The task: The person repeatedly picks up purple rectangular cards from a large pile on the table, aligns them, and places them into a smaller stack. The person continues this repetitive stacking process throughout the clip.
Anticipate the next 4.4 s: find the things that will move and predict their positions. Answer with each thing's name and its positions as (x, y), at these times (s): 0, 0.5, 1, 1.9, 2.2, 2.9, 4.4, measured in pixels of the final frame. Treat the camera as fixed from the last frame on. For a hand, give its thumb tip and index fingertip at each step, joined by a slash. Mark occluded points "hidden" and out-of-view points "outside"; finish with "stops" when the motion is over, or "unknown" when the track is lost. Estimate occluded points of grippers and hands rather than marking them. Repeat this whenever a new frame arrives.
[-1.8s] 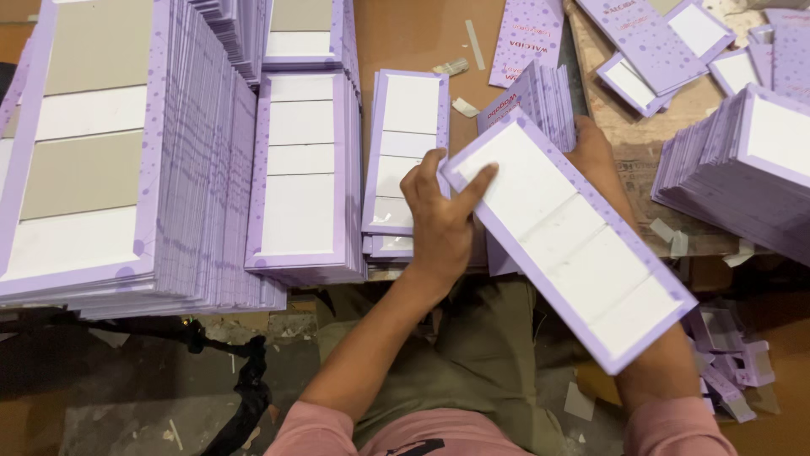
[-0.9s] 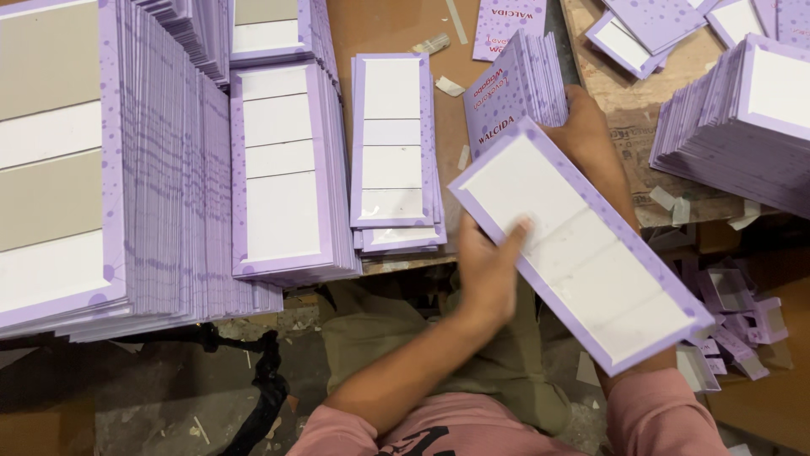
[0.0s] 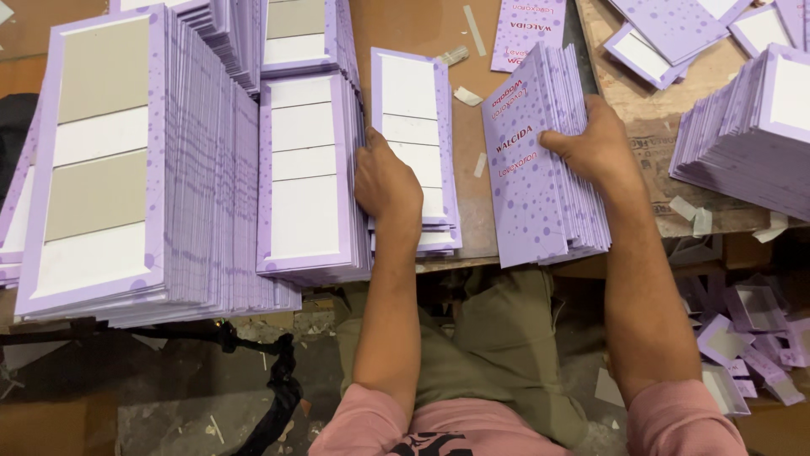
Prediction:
bundle of purple cards: (544, 158) (545, 157) (538, 157) (538, 158) (536, 160) (546, 189) (540, 164)
purple card with white panels: (411, 137) (416, 144) (416, 144) (401, 131) (380, 74) (655, 26) (655, 26)
left hand: (382, 155)/(365, 133) (558, 206)/(505, 145) (540, 205)/(507, 166) (440, 159)/(383, 114) (410, 128)/(397, 114) (574, 116)/(565, 85) (531, 166)/(488, 129)
right hand: (543, 137)/(565, 110) (536, 139)/(559, 111) (525, 139)/(546, 110) (527, 139)/(548, 110) (525, 140)/(555, 109) (536, 145)/(565, 111) (521, 132)/(553, 100)

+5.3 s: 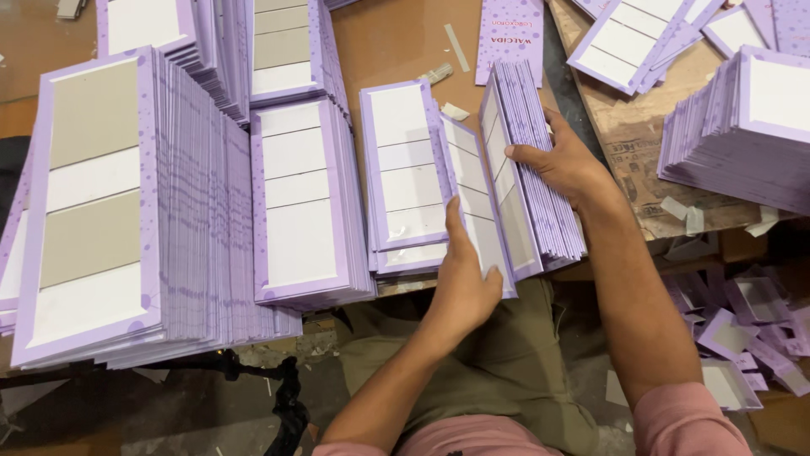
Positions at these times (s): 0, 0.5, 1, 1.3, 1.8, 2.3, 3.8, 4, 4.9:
purple card with white panels: (477, 203) (437, 194) (404, 156) (391, 162) (391, 162) (391, 162) hidden hidden hidden
purple card with grey and white panels: hidden hidden hidden hidden (497, 188) (489, 192) (397, 175) stops
left hand: (493, 270)/(448, 201) (400, 248)/(378, 226) (439, 15)/(426, 8) (413, 44)/(411, 23) (518, 111)/(517, 118) (487, 143)/(486, 148) (527, 187)/(488, 152) (523, 187)/(490, 158) (529, 170)/(494, 150)

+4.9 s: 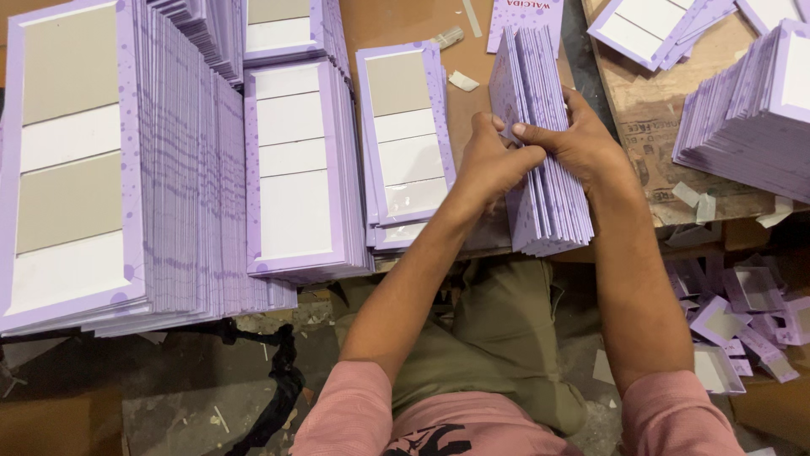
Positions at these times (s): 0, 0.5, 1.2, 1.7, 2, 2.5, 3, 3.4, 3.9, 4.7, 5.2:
purple card with grey and white panels: (504, 146) (509, 159) (499, 163) (498, 181) (500, 166) (477, 173) (550, 17) (457, 94) (413, 128) (400, 150) (400, 150)
purple card with grey and white panels: hidden hidden hidden hidden hidden hidden hidden hidden hidden (487, 152) (443, 108)
left hand: (537, 148)/(501, 126) (535, 160)/(504, 123) (508, 211)/(499, 144) (508, 135)/(506, 123) (497, 103)/(494, 73) (470, 131)/(435, 53) outside (494, 61)/(495, 61) (455, 135)/(465, 127) (489, 104)/(472, 85) (451, 30)/outside

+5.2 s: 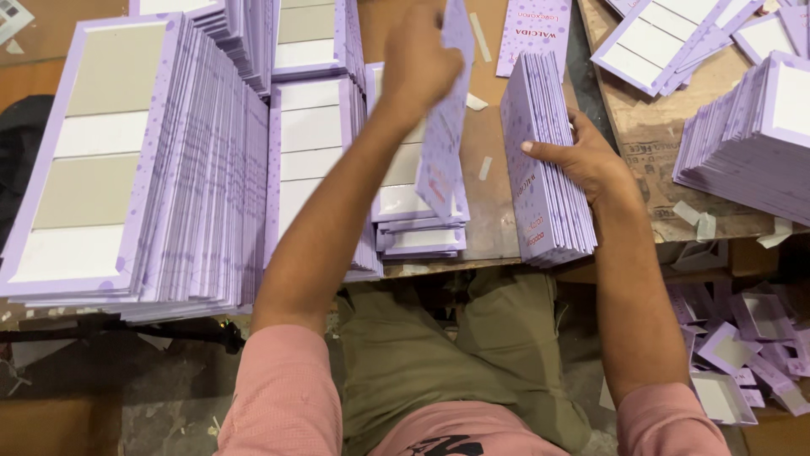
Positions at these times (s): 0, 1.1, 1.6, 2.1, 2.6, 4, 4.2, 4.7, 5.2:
bundle of purple cards: (547, 161) (548, 178) (542, 162) (545, 162) (550, 160) (563, 158) (560, 159) (554, 158) (546, 163)
purple card with grey and white panels: (445, 114) (444, 108) (410, 130) (386, 127) stops
purple card with grey and white panels: hidden hidden hidden hidden (514, 163) (526, 176) (526, 177) (521, 173) (500, 174)
left hand: (457, 44)/(457, 16) (553, 5)/(555, 7) (442, 84)/(438, 80) (523, 98)/(504, 74) (520, 94)/(502, 87) (528, 117)/(526, 121) (529, 116)/(524, 120) (524, 114)/(517, 119) (498, 114)/(492, 121)

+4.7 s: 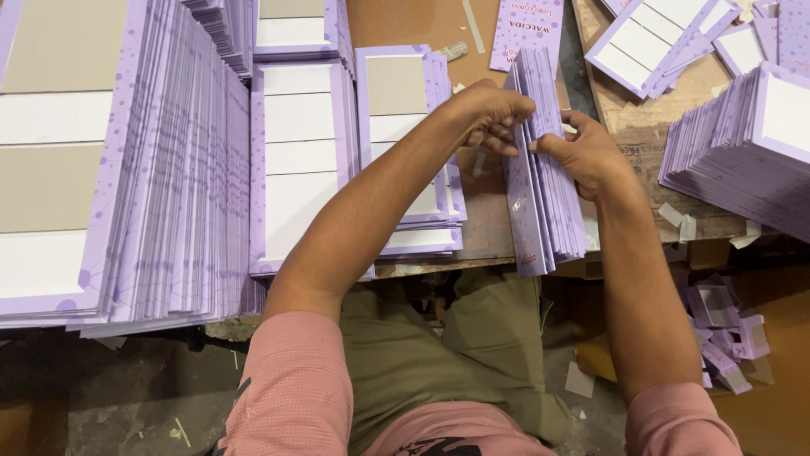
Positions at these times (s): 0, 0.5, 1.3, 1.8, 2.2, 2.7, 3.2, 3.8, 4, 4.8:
purple card with grey and white panels: (523, 177) (497, 176) (414, 117) (421, 135) (407, 137) (405, 133) (405, 133) hidden hidden hidden
purple card with grey and white panels: hidden hidden hidden hidden hidden (536, 182) (514, 179) (405, 152) stops
left hand: (527, 116)/(519, 121) (497, 113)/(490, 120) (389, 66)/outside (385, 55)/(377, 38) (446, 141)/(452, 127) (551, 115)/(528, 102) (518, 107)/(497, 83) (442, 40)/(419, 7) (486, 71)/(462, 31) (528, 103)/(501, 71)
right hand: (537, 144)/(546, 120) (540, 148)/(548, 124) (542, 151)/(549, 126) (545, 149)/(549, 124) (545, 150)/(551, 123) (558, 124)/(544, 126) (553, 125)/(543, 129) (546, 124)/(539, 127) (547, 124)/(541, 123) (539, 127)/(540, 119)

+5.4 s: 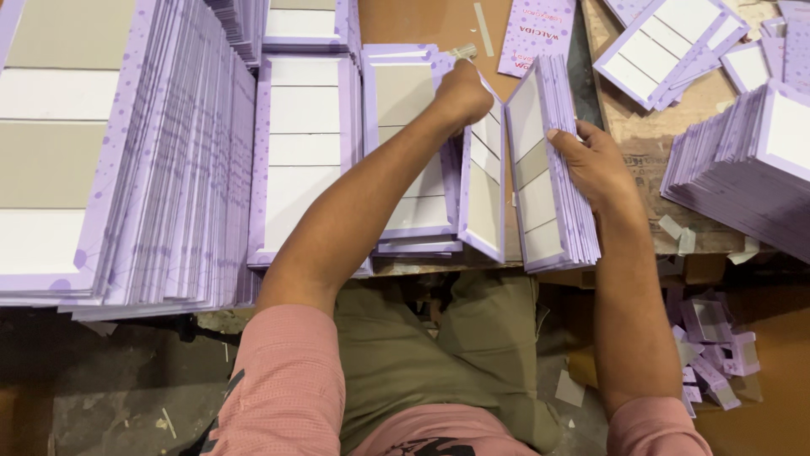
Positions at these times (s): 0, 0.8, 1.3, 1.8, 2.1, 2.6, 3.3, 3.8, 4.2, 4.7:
bundle of purple cards: (552, 165) (552, 170) (551, 173) (553, 172) (561, 174) (563, 174) (563, 174) (564, 179) (553, 173) (553, 175)
purple card with grey and white panels: (482, 165) (476, 147) (469, 127) (430, 149) (430, 149) (430, 149) (430, 149) (430, 149) (430, 149) hidden
purple card with grey and white panels: hidden hidden hidden hidden (536, 179) (534, 180) (528, 184) (524, 141) (467, 129) (404, 146)

